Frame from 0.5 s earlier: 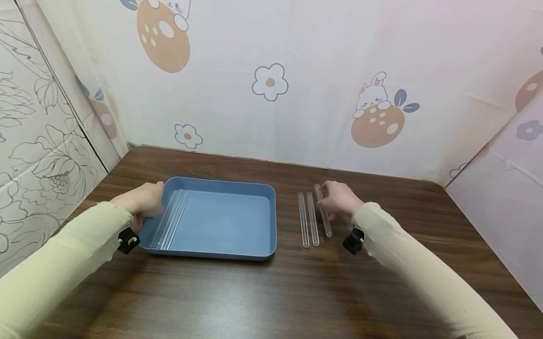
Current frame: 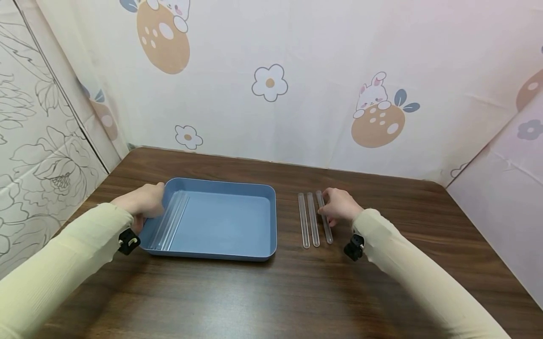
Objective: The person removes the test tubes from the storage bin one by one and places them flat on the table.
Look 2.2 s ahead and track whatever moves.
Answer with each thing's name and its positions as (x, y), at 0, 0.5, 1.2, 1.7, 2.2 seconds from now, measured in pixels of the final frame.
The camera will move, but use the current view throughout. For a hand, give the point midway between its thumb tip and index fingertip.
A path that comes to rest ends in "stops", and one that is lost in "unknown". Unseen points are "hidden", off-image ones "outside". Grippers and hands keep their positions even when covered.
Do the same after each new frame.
right hand: (330, 204) (330, 205) (328, 202) (312, 184) (289, 183)

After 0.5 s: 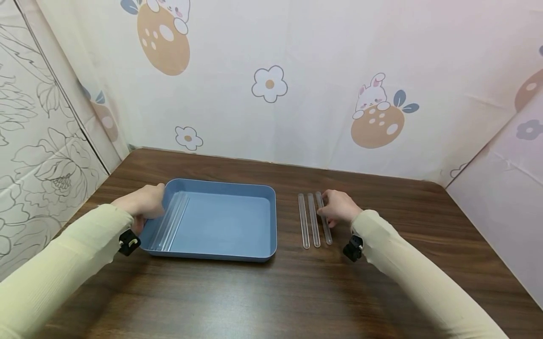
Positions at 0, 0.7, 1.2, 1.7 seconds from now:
right hand: (329, 205) (328, 202) (312, 184) (289, 183)

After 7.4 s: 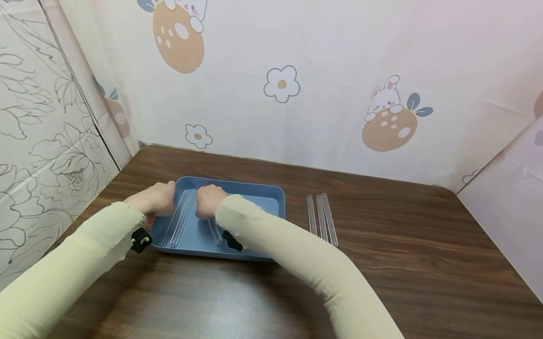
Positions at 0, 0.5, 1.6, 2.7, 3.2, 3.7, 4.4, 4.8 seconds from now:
clear test tube: (210, 220) (222, 214) (265, 196) (307, 199) (318, 201) (328, 203) (338, 208) (342, 213)
right hand: (210, 210) (222, 208) (267, 187) (310, 185) (322, 187) (333, 190) (343, 196) (348, 200)

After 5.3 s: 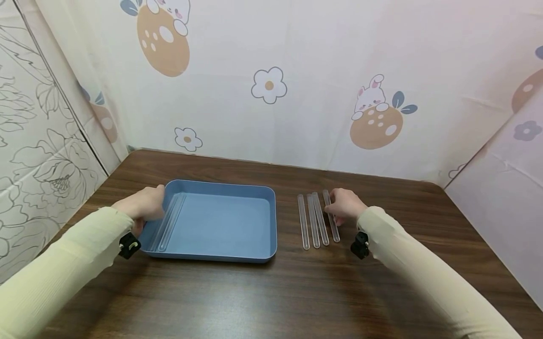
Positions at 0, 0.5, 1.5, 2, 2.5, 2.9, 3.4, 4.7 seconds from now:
right hand: (338, 203) (336, 203) (324, 189) (312, 185) (304, 183) (297, 183) (289, 184) (262, 184)

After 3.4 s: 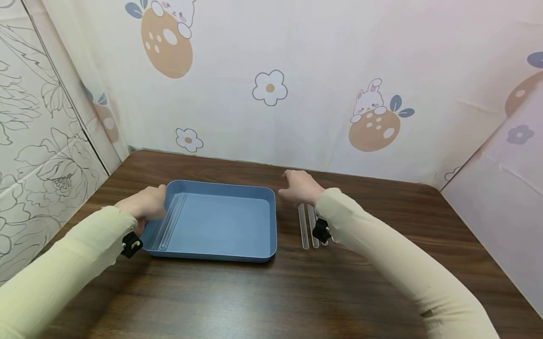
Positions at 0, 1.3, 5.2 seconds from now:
right hand: (289, 184) (263, 184) (187, 213)

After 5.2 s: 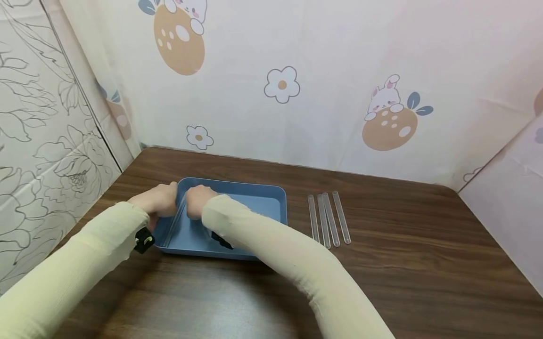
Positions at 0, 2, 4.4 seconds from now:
clear test tube: (187, 217) (258, 198) (329, 200)
right hand: (198, 211) (257, 188) (332, 186)

